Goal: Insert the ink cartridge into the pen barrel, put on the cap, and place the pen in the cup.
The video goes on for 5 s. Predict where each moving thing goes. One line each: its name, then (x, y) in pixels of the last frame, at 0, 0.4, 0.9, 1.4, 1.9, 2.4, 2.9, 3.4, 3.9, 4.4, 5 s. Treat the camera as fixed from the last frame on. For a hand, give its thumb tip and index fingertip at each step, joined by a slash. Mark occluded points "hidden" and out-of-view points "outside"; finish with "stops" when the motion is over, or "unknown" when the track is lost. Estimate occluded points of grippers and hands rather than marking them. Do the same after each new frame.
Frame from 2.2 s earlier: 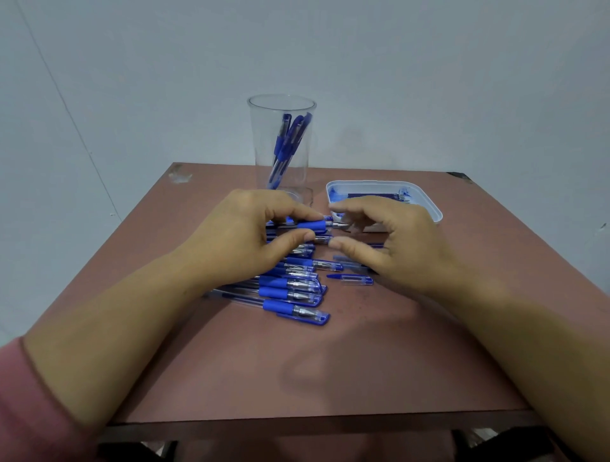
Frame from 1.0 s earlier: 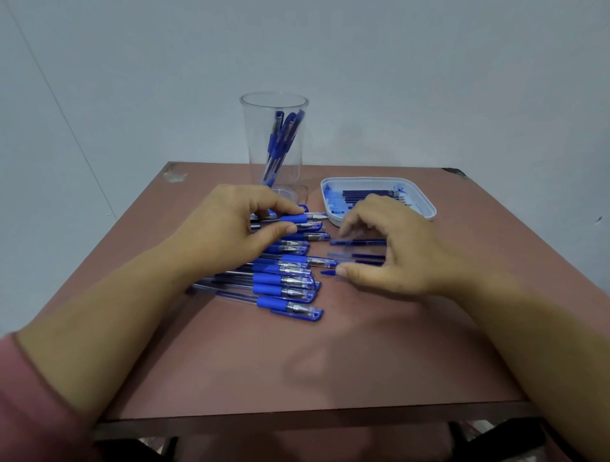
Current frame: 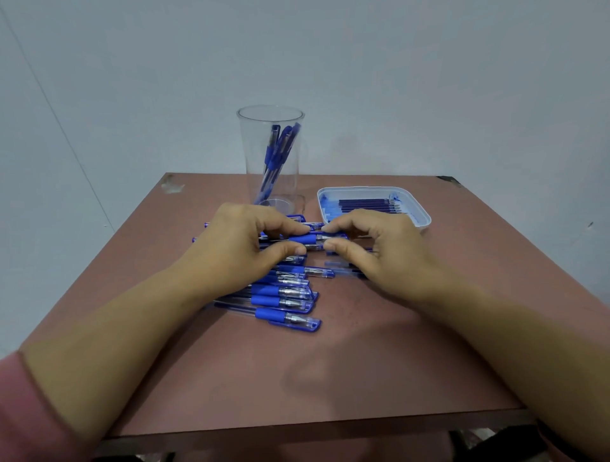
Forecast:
blue gel pen with clear barrel: (269, 240) (288, 233) (335, 133) (285, 110) (285, 162) stops
clear pen cap with blue clip: (333, 236) (347, 216) (386, 108) (310, 70) hidden hidden hidden hidden hidden hidden hidden
blue gel pen with clear barrel: hidden hidden (255, 235) (255, 235) (255, 235) (255, 235) (286, 219) (283, 232) (275, 243) (277, 234) (268, 241)
clear pen cap with blue clip: hidden hidden (304, 233) (304, 233) (304, 233) (304, 233) (337, 218) (330, 231) (327, 238) (334, 230) (348, 239)
left hand: (304, 248)/(309, 227) (310, 236)/(303, 201) (296, 283)/(286, 240) (292, 281)/(285, 238) (293, 280)/(285, 238) (294, 280)/(286, 238) (295, 248)/(284, 196) (307, 241)/(316, 224) (306, 245)/(331, 226) (308, 237)/(325, 216) (298, 246)/(321, 232)
right hand: (326, 240)/(323, 226) (338, 225)/(338, 214) (375, 112)/(376, 96) (306, 82)/(318, 59) (305, 132)/(297, 114) (305, 241)/(298, 223) (336, 222)/(329, 214) (337, 232)/(331, 225) (337, 238)/(333, 239) (332, 230)/(332, 234) (346, 237)/(347, 241)

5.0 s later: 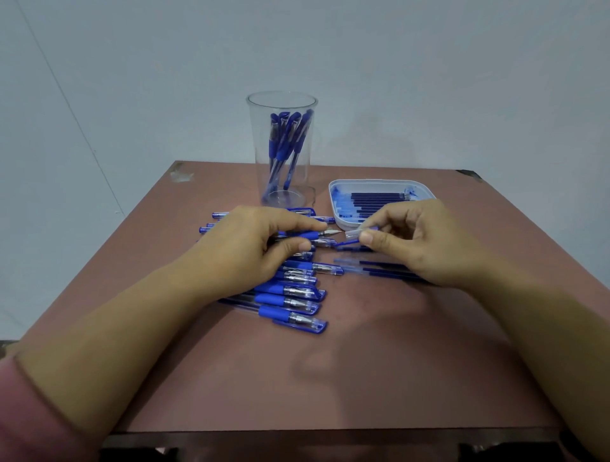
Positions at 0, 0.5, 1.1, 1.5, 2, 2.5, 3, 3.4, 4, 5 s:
blue gel pen with clear barrel: (274, 236) (274, 235) (274, 240) (274, 236) (276, 238) (277, 237) (275, 234) (262, 222) (269, 229) (271, 236)
clear pen cap with blue clip: (359, 236) (349, 283) stops
silver cone pen tip: (332, 231) (334, 230) (333, 239) (333, 233) (338, 236) (335, 234) (334, 231) (340, 248) stops
thin blue ink cartridge: hidden hidden hidden hidden hidden hidden hidden hidden (328, 227) (367, 236)
left hand: (306, 242)/(330, 228) (310, 237)/(326, 215) (312, 246)/(327, 222) (313, 243)/(326, 220) (314, 244)/(327, 221) (314, 244)/(326, 221) (311, 239)/(323, 218) (300, 229)/(310, 208) (306, 235)/(319, 214) (311, 243)/(322, 221)
right hand: (357, 234)/(358, 238) (352, 295)/(344, 282) (336, 238)/(330, 240) (336, 232)/(336, 232) (332, 242)/(333, 234) (334, 229)/(334, 243) (337, 236)/(334, 229) (344, 243)/(330, 244) (337, 227)/(330, 214) (347, 240)/(339, 218)

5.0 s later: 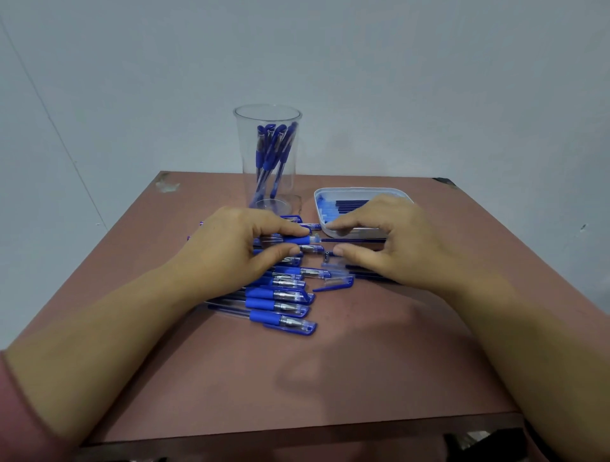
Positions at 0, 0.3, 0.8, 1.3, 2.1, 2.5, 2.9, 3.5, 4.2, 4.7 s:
blue gel pen with clear barrel: (261, 242) (256, 238) (253, 234) (253, 235) (254, 234) (254, 235) (254, 235) (254, 233) (253, 231) (255, 239)
thin blue ink cartridge: (353, 240) (366, 239) (371, 254) (365, 248) (365, 248) (365, 248) (365, 248) (365, 248) (365, 248) hidden
thin blue ink cartridge: hidden hidden hidden hidden (366, 213) (366, 223) (356, 230) (349, 240) (352, 229) (348, 239)
left hand: (299, 249)/(310, 227) (289, 242)/(301, 224) (287, 239)/(299, 219) (289, 239)/(301, 220) (290, 240)/(302, 222) (290, 240)/(302, 222) (291, 240)/(303, 221) (290, 235)/(298, 216) (288, 236)/(297, 217) (291, 243)/(301, 226)
right hand: (334, 245)/(325, 224) (350, 238)/(339, 227) (356, 257)/(343, 250) (362, 205)/(354, 192) (353, 204)/(349, 202) (358, 230)/(354, 219) (347, 238)/(345, 230) (336, 248)/(336, 243) (345, 236)/(346, 233) (339, 244)/(338, 241)

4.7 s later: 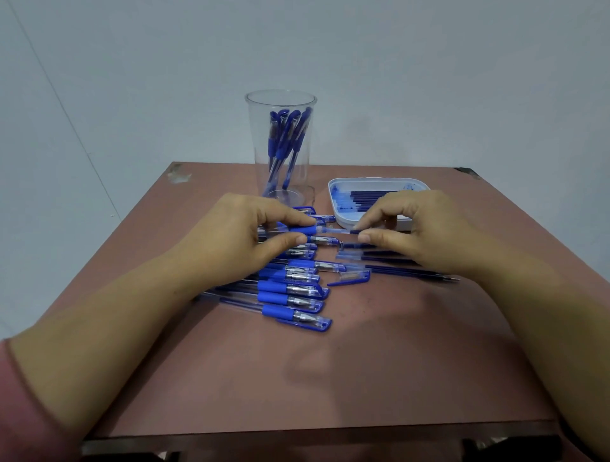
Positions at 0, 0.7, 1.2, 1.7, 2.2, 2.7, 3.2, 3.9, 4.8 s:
silver cone pen tip: (340, 246) (340, 246) (340, 246) (340, 245) (340, 221) (328, 227) (333, 229) (330, 229) (324, 222)
thin blue ink cartridge: (366, 231) (354, 231) (326, 229) (322, 226) hidden hidden hidden hidden hidden
left hand: (306, 235)/(316, 217) (309, 240)/(319, 219) (311, 239)/(323, 216) (304, 234)/(318, 215) (304, 231)/(318, 213) (310, 236)/(324, 213) (316, 238)/(330, 215) (315, 240)/(328, 216) (301, 232)/(315, 212)
right hand: (355, 237)/(355, 234) (349, 238)/(344, 220) (350, 233)/(348, 228) (334, 248)/(323, 235) (344, 220)/(341, 215) (328, 229)/(321, 226) (329, 238)/(330, 218) (329, 229)/(327, 228) (349, 287)/(345, 271)

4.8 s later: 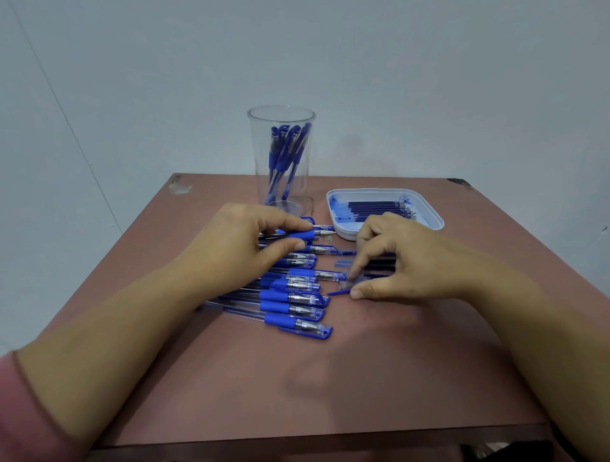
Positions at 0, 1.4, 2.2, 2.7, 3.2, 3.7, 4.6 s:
blue gel pen with clear barrel: (268, 238) (280, 246) (343, 161) (315, 83) (282, 168) stops
clear pen cap with blue clip: (350, 286) (344, 243) (400, 139) (357, 64) (295, 137) stops
blue gel pen with clear barrel: hidden hidden (263, 237) (263, 237) (263, 237) (263, 237) (295, 231)
clear pen cap with blue clip: hidden hidden hidden hidden hidden (306, 236) (349, 230)
left hand: (301, 242)/(315, 223) (311, 251)/(323, 231) (301, 303)/(281, 244) (297, 301)/(279, 242) (295, 296)/(280, 243) (295, 298)/(280, 245) (318, 243)/(331, 215)
right hand: (349, 296)/(345, 280) (330, 247)/(330, 238) (381, 142)/(390, 120) (351, 71)/(376, 55) (310, 124)/(288, 116) (339, 246)/(328, 236) (343, 232)/(340, 220)

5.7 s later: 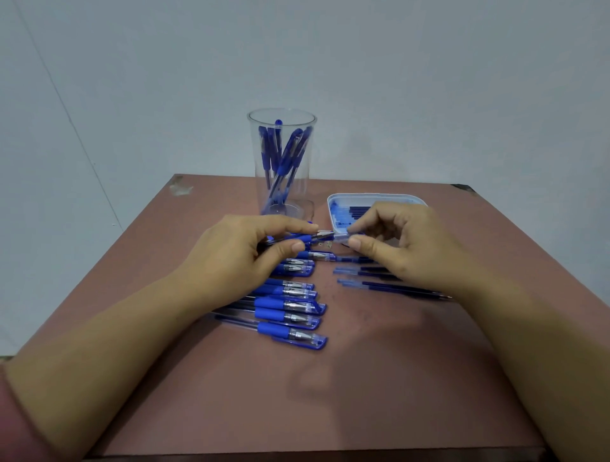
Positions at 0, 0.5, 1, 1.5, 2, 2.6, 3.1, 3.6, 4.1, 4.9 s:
blue gel pen with clear barrel: (274, 241) (265, 247) (268, 248) (265, 247) (265, 248) (265, 247) (264, 246) (260, 243) (257, 241) (262, 246)
clear pen cap with blue clip: (337, 237) (344, 302) stops
silver cone pen tip: hidden (323, 239) (324, 245) (321, 241) (324, 246) (321, 245) (324, 241) (337, 234) (328, 282) (327, 284)
thin blue ink cartridge: hidden hidden hidden hidden hidden hidden hidden (319, 238) (319, 237) (335, 245)
left hand: (305, 239)/(318, 216) (296, 248)/(309, 229) (302, 252)/(317, 232) (299, 250)/(314, 229) (299, 250)/(310, 229) (300, 252)/(312, 230) (298, 248)/(309, 228) (292, 244)/(304, 226) (289, 245)/(298, 226) (295, 249)/(306, 229)
right hand: (348, 239)/(351, 236) (347, 312)/(354, 300) (327, 244)/(324, 251) (324, 242)/(323, 238) (321, 253)/(320, 246) (320, 241)/(320, 253) (318, 248)/(316, 230) (330, 240)/(329, 232) (326, 281)/(310, 282) (346, 248)/(347, 239)

